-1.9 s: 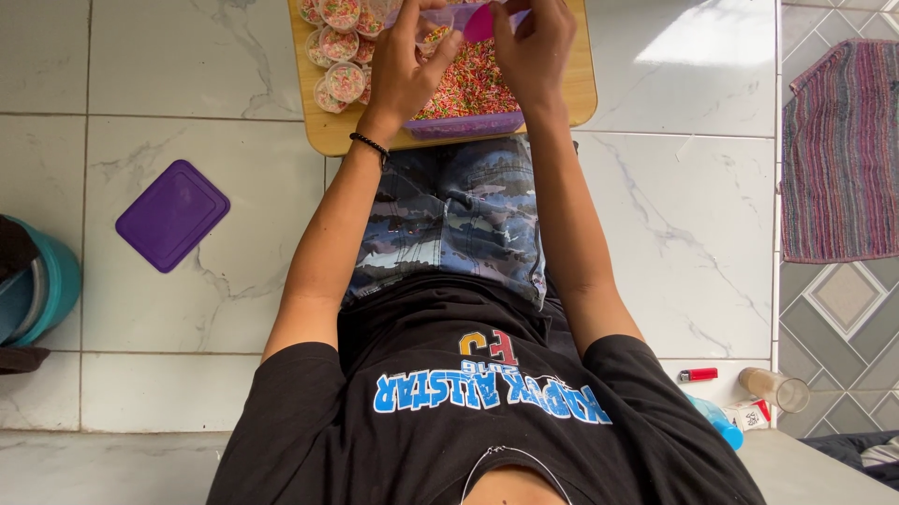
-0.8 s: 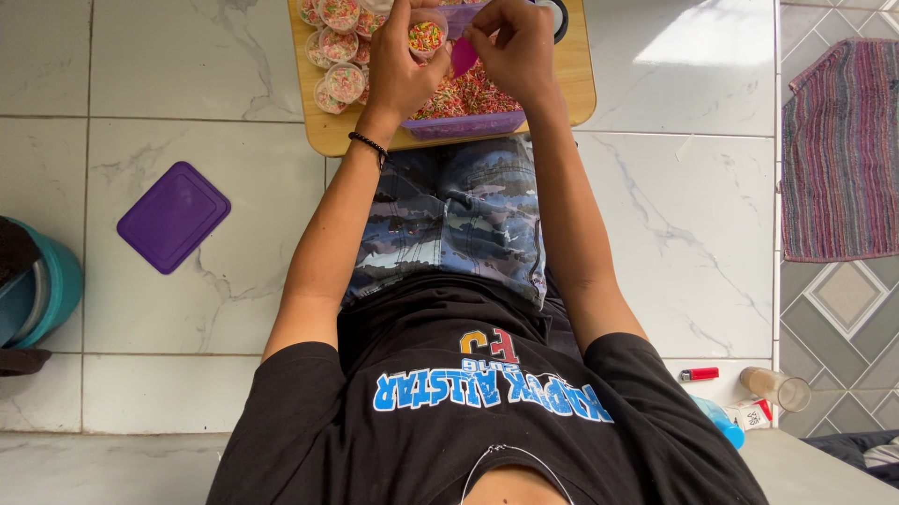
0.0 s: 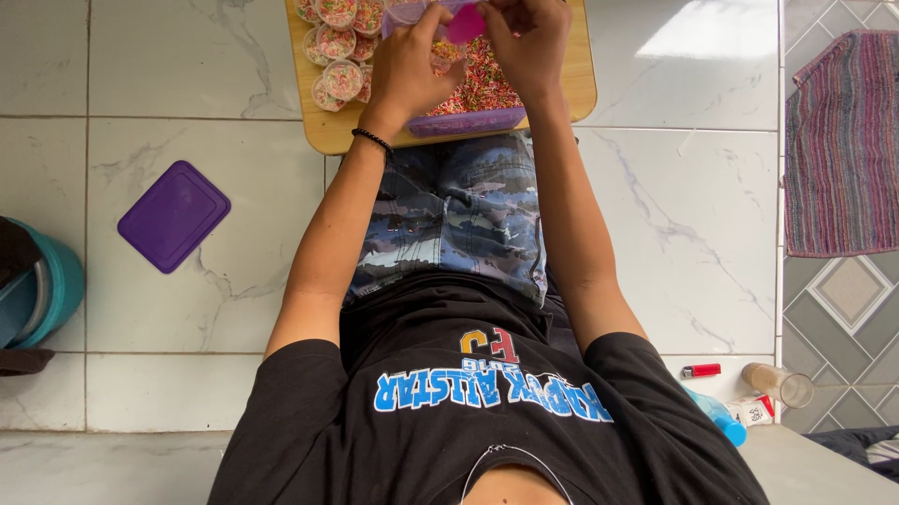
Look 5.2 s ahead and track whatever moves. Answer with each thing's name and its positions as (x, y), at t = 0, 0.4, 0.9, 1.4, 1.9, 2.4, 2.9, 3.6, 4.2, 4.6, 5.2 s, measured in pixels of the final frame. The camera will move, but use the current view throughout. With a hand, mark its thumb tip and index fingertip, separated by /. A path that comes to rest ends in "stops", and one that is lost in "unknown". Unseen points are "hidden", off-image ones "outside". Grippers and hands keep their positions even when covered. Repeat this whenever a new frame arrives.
small clear plastic cup of sprinkles: (444, 58) (414, 26) (430, 30) (427, 29) (441, 48) (420, 26) (428, 29) (420, 25) (427, 30) (443, 46) (431, 32)
pink plastic scoop: (466, 24) (468, 47) (458, 80) (468, 30) (474, 14) (481, 12) (472, 32) (464, 44) (478, 20) (476, 16) (461, 87)
left hand: (463, 56)/(453, 25) (444, 31)/(434, 9) (455, 40)/(441, 7) (455, 37)/(440, 3) (467, 53)/(453, 26) (446, 24)/outside (452, 39)/(441, 16) (449, 30)/(436, 11) (458, 39)/(438, 10) (467, 55)/(453, 22) (456, 37)/(438, 8)
right hand: (487, 2)/(496, 14) (481, 22)/(478, 24) (467, 59)/(466, 57) (477, 5)/(489, 17) outside/(504, 9) outside/(513, 9) (486, 10)/(492, 19) (471, 16)/(479, 26) outside/(505, 12) outside/(509, 18) (472, 62)/(471, 62)

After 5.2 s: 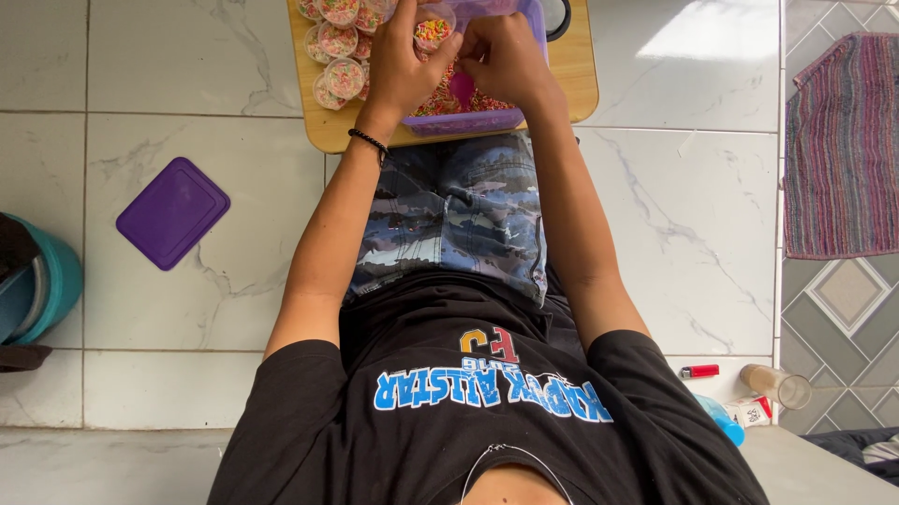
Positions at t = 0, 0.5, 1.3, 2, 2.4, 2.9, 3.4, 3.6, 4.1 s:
small clear plastic cup of sprinkles: (433, 29) (429, 23) (444, 45) (437, 37) (432, 27) (425, 33) (445, 48) (441, 41) (433, 31)
pink plastic scoop: (462, 86) (472, 29) (473, 19) (463, 81) (456, 78) (478, 23) (481, 16) (488, 16) (465, 91)
left hand: (458, 35)/(440, 6) (455, 32)/outside (470, 51)/(454, 17) (463, 40)/(444, 11) (459, 35)/(439, 12) (453, 30)/(439, 6) (471, 54)/(455, 23) (467, 46)/(451, 15) (459, 36)/outside
right hand: (473, 60)/(473, 61) (481, 3)/(493, 15) outside/(518, 27) (474, 53)/(472, 52) (468, 48)/(466, 51) outside/(516, 19) outside/(517, 16) outside/(523, 20) (478, 64)/(468, 56)

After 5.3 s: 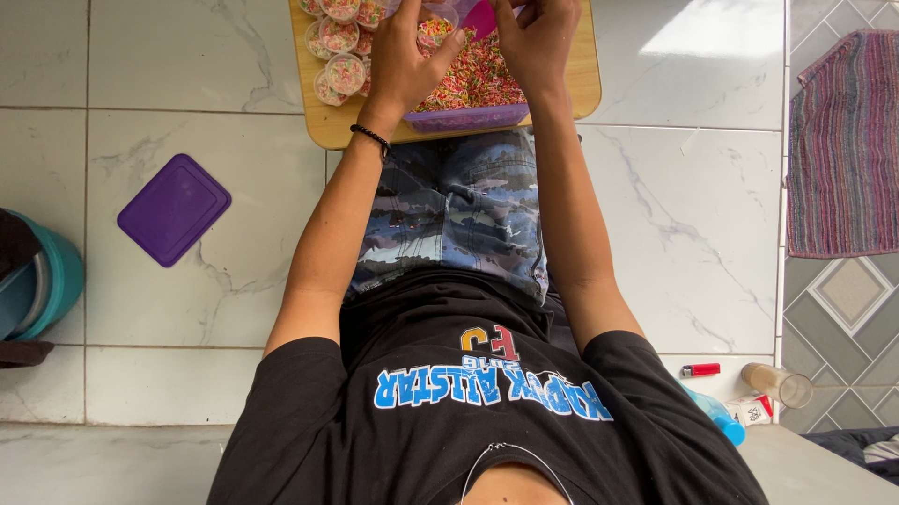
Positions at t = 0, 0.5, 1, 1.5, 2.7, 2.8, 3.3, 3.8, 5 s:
small clear plastic cup of sprinkles: (435, 32) (440, 35) (432, 29) (440, 30) (448, 41) (446, 39) (439, 29) (436, 28) (450, 45)
pink plastic scoop: (480, 20) (488, 9) (488, 15) (468, 88) (476, 17) (478, 16) (475, 33) (466, 67) (476, 14)
left hand: (463, 33)/outside (465, 38)/(451, 7) (461, 26)/outside (468, 42)/outside (474, 50)/(457, 15) (473, 50)/(456, 15) (464, 36)/outside (462, 35)/(444, 6) (475, 52)/(458, 20)
right hand: outside/(503, 4) outside/(531, 17) outside/(520, 10) (474, 60)/(475, 60) outside/(509, 16) outside/(517, 19) (487, 9)/(490, 15) (480, 47)/(475, 45) outside/(521, 23)

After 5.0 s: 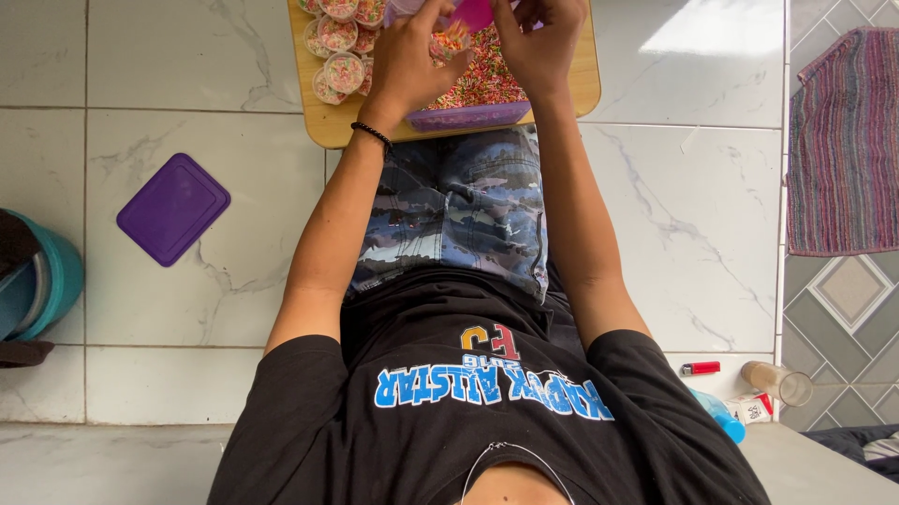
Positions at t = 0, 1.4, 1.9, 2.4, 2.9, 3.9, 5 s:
small clear plastic cup of sprinkles: (448, 43) (428, 20) (443, 38) (438, 30) (437, 28) stops
pink plastic scoop: (473, 13) (478, 19) (472, 19) (468, 83) (468, 50) (483, 17) (477, 32)
left hand: (472, 50)/(456, 18) (454, 23)/outside (470, 47)/(454, 16) (462, 36)/(446, 1) (462, 34)/outside (456, 34)/(443, 1) (457, 32)/outside
right hand: outside/(519, 21) outside/(513, 11) outside/(514, 13) (479, 50)/(471, 46) (471, 22)/(478, 26) outside/(521, 16) (488, 3)/(493, 11)

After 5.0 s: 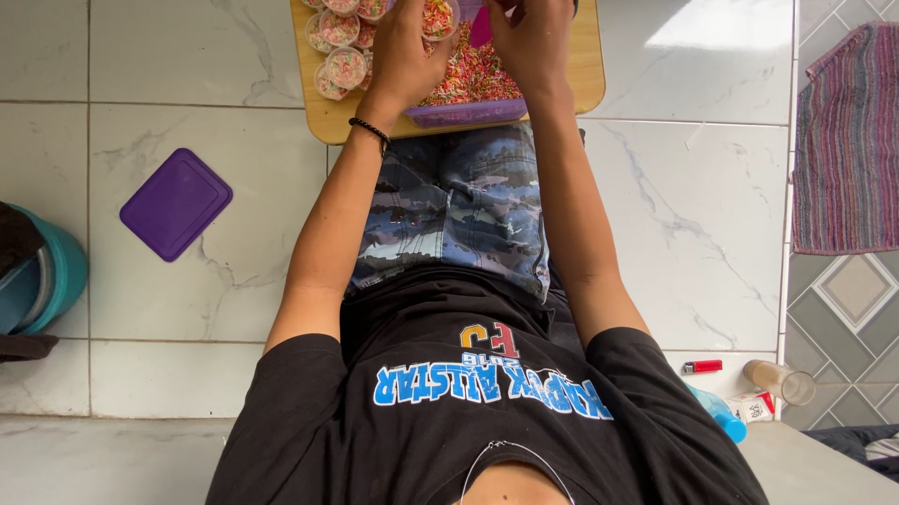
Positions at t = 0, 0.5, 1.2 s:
pink plastic scoop: (480, 27) (467, 67) (487, 8)
left hand: (461, 26)/outside (462, 32)/(445, 6) (462, 32)/outside
right hand: outside/(497, 5) (477, 39)/(472, 39) outside/(531, 13)

